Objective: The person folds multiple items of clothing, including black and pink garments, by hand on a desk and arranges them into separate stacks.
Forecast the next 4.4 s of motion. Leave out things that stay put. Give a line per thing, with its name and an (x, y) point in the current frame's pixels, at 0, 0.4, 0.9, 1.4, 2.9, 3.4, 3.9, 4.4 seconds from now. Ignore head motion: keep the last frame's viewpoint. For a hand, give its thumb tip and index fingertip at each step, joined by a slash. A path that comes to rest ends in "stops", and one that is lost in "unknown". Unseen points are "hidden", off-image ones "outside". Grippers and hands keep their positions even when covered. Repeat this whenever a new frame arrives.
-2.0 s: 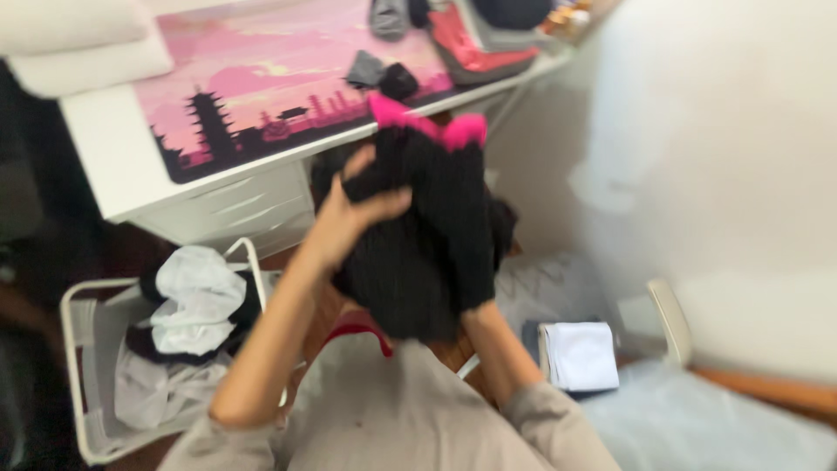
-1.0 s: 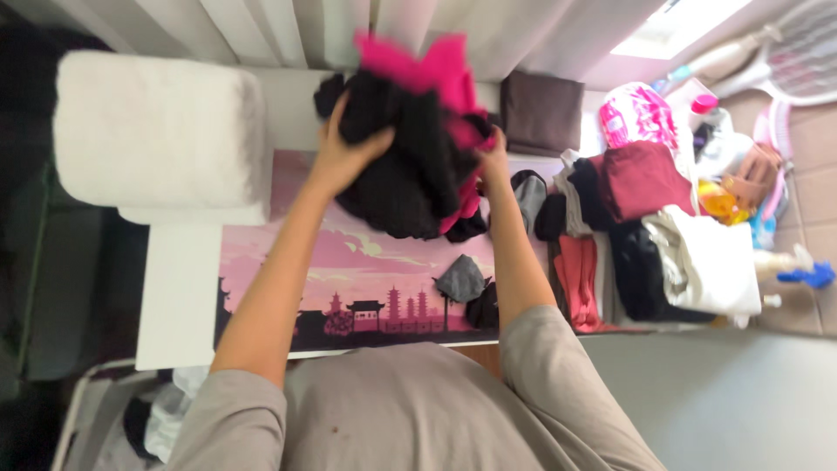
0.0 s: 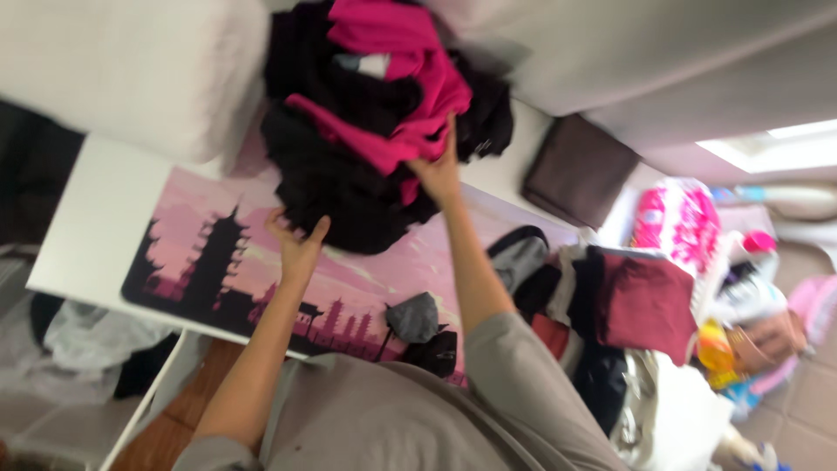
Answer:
bundle of black and pink clothes: (379, 111) (362, 110) stops
black lace garment: (347, 196) (331, 207) (266, 277) (224, 270) (242, 280) (251, 279) (242, 283) (178, 244)
left hand: (326, 221)/(284, 204) (307, 264)/(286, 265) (234, 318)/(220, 312) (189, 329)/(172, 313) (194, 289)/(185, 266) (191, 264)/(185, 255) (192, 296)/(186, 271) (132, 235)/(120, 204)
right hand: (404, 156)/(453, 113) (397, 178)/(420, 154) (271, 282)/(269, 265) (204, 264)/(195, 249) (254, 285)/(271, 267) (262, 276)/(296, 253) (260, 276)/(278, 238) (199, 272)/(233, 272)

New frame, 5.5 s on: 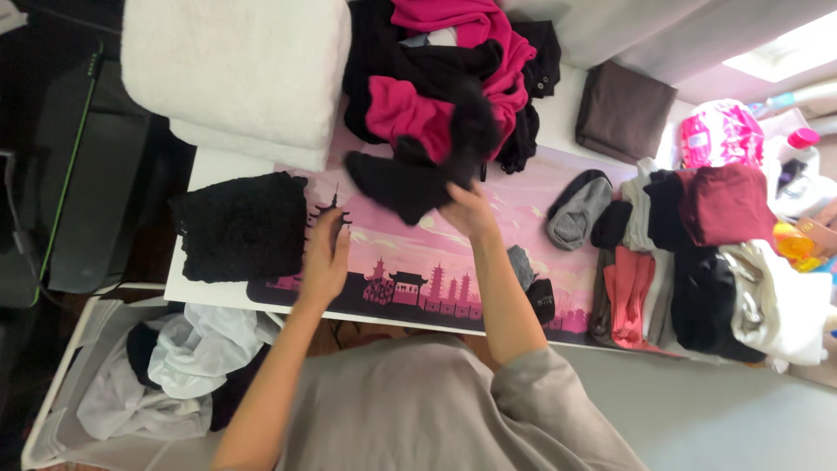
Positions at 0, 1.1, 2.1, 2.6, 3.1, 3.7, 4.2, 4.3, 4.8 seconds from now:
black halter top: (421, 173) (443, 319) (567, 318) (464, 296) (464, 296) (466, 316) (470, 301) (473, 300) (469, 284)
left hand: (343, 229)/(337, 208) (406, 312)/(394, 278) (433, 298)/(470, 285) (436, 295)/(445, 282) (391, 314)/(410, 283) (370, 352)/(393, 340) (402, 300)/(392, 275) (416, 302)/(419, 267) (447, 310)/(456, 299)
right hand: (442, 187)/(440, 164) (504, 316)/(504, 308) (695, 288)/(686, 273) (513, 261)/(508, 253) (509, 303)/(502, 279) (520, 352)/(518, 335) (520, 283)/(529, 269) (511, 267)/(518, 250) (479, 231)/(477, 210)

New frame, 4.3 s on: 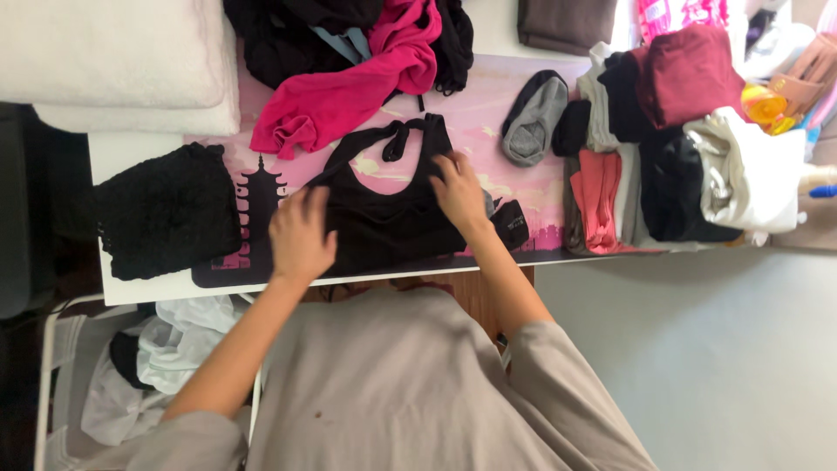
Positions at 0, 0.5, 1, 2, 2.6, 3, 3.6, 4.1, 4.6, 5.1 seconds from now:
black halter top: (386, 220) (385, 207) (373, 247) (390, 246) (402, 231) (389, 232) (371, 233) (372, 206) (335, 236) (340, 242)
left hand: (337, 238)/(328, 200) (379, 241)/(385, 228) (406, 310)/(429, 303) (394, 242)/(382, 236) (384, 204)/(375, 198) (374, 268)/(382, 238) (339, 247)/(302, 237) (362, 251)/(350, 209) (383, 297)/(385, 272) (378, 281)/(381, 269)
right hand: (432, 182)/(434, 161) (391, 152)/(384, 129) (390, 239)/(385, 215) (441, 268)/(436, 250) (463, 203)/(465, 201) (456, 188)/(460, 196) (388, 217)/(389, 184) (377, 196)/(364, 179) (404, 213)/(399, 196) (421, 280)/(396, 263)

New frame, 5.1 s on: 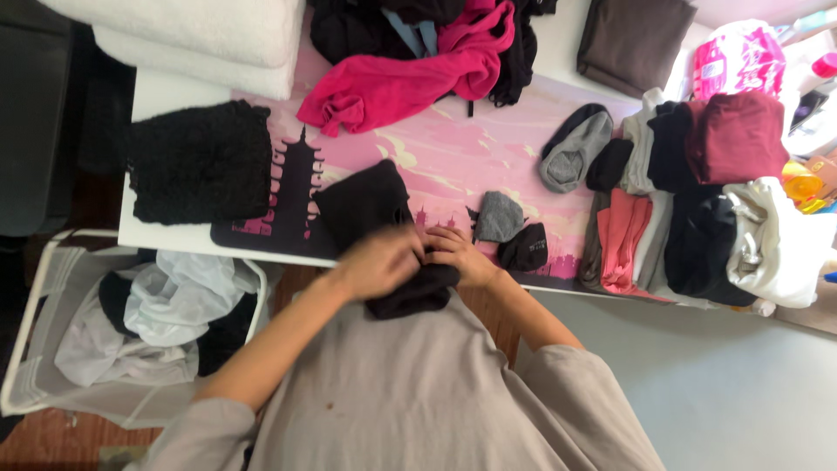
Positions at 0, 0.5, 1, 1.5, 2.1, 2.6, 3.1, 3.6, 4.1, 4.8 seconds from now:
black halter top: (377, 229) (392, 239) (381, 222) (358, 208) (353, 212) (318, 198) (197, 149) (180, 170) stops
pink shorts: (396, 86) (396, 86) (396, 86) (396, 86) (396, 86) (396, 86) (396, 86) (381, 106) (381, 109) (403, 210)
left hand: (408, 275)/(413, 263) (364, 227)/(368, 199) (351, 209)/(341, 170) (301, 216)/(334, 203) (328, 223)/(324, 211) (291, 219)/(243, 195) (152, 163)/(132, 131) (229, 179)/(191, 139) (332, 168)/(340, 140) (396, 208)/(380, 195)
right hand: (442, 281)/(423, 260) (444, 286)/(415, 277) (432, 265)/(417, 242) (372, 179)/(380, 168) (350, 189)/(352, 159) (329, 187)/(342, 182) (210, 153)/(231, 140) (348, 165)/(350, 143) (360, 227)/(357, 219) (405, 247)/(399, 226)

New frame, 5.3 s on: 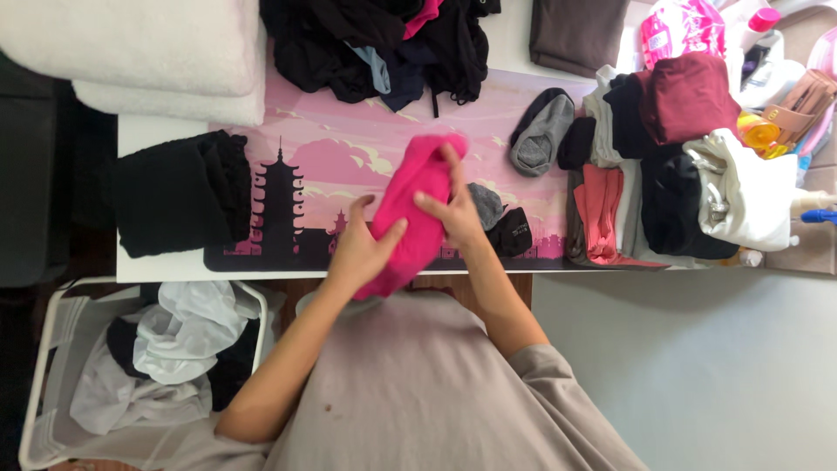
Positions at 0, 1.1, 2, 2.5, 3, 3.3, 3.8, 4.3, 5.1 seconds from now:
pink shorts: (412, 216) (420, 234) (366, 171) (369, 183) (396, 211) (404, 207) (385, 210) (392, 220) (274, 179)
left hand: (405, 225)/(386, 206) (397, 240)/(408, 210) (363, 240)/(347, 228) (352, 241)/(339, 220) (419, 250)/(434, 231) (349, 204)/(387, 207) (375, 229)/(361, 229) (364, 238)/(349, 239) (252, 271)/(240, 263)
right hand: (422, 197)/(441, 152) (457, 185)/(425, 188) (404, 235)/(398, 216) (409, 255)/(398, 229) (432, 278)/(431, 256) (422, 195)/(431, 173) (390, 197)/(399, 169) (381, 208)/(388, 177) (272, 176)/(266, 131)

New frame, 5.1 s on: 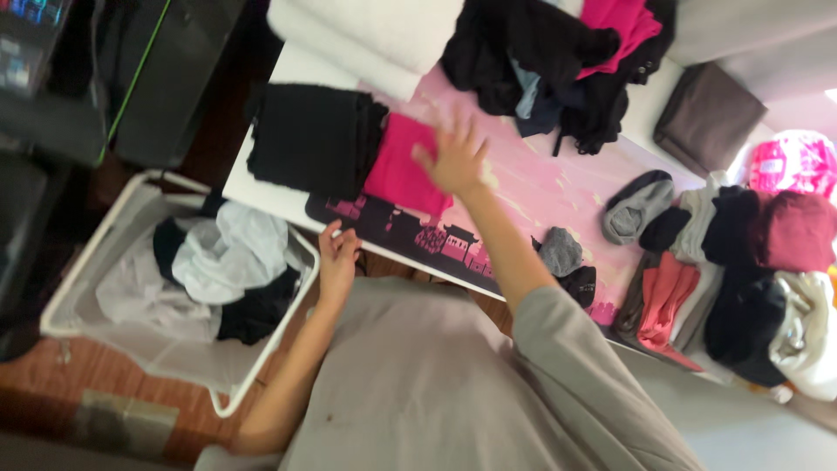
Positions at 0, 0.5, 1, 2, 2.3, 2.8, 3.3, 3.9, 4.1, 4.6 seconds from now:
long black garment: (556, 42) (554, 50) (538, 165) (597, 219) (742, 188) (668, 185) stops
pink top: (617, 26) (617, 26) (617, 26) (618, 107) (708, 96) (662, 90) (662, 90) (662, 90) (662, 90) hidden
light blue garment: (527, 89) (527, 89) (527, 89) (527, 89) (527, 89) (527, 89) (621, 111) (546, 245) (542, 241) (533, 282)
left hand: (352, 237)/(340, 224) (386, 241)/(388, 229) (483, 177)/(490, 175) (482, 239)/(484, 226) (495, 239)/(500, 224) (495, 238)/(498, 215) (460, 209)/(467, 182) (552, 245)/(553, 215) (521, 228)/(519, 209) (432, 214)/(433, 227)
right hand: (411, 162)/(425, 120) (529, 90)/(540, 71) (545, 292)/(543, 293) (690, 225)/(716, 199) (822, 206)/outside (536, 198)/(555, 145) (653, 141)/(662, 122) (597, 227)/(586, 219) (646, 241)/(633, 233) (616, 304)/(630, 273)

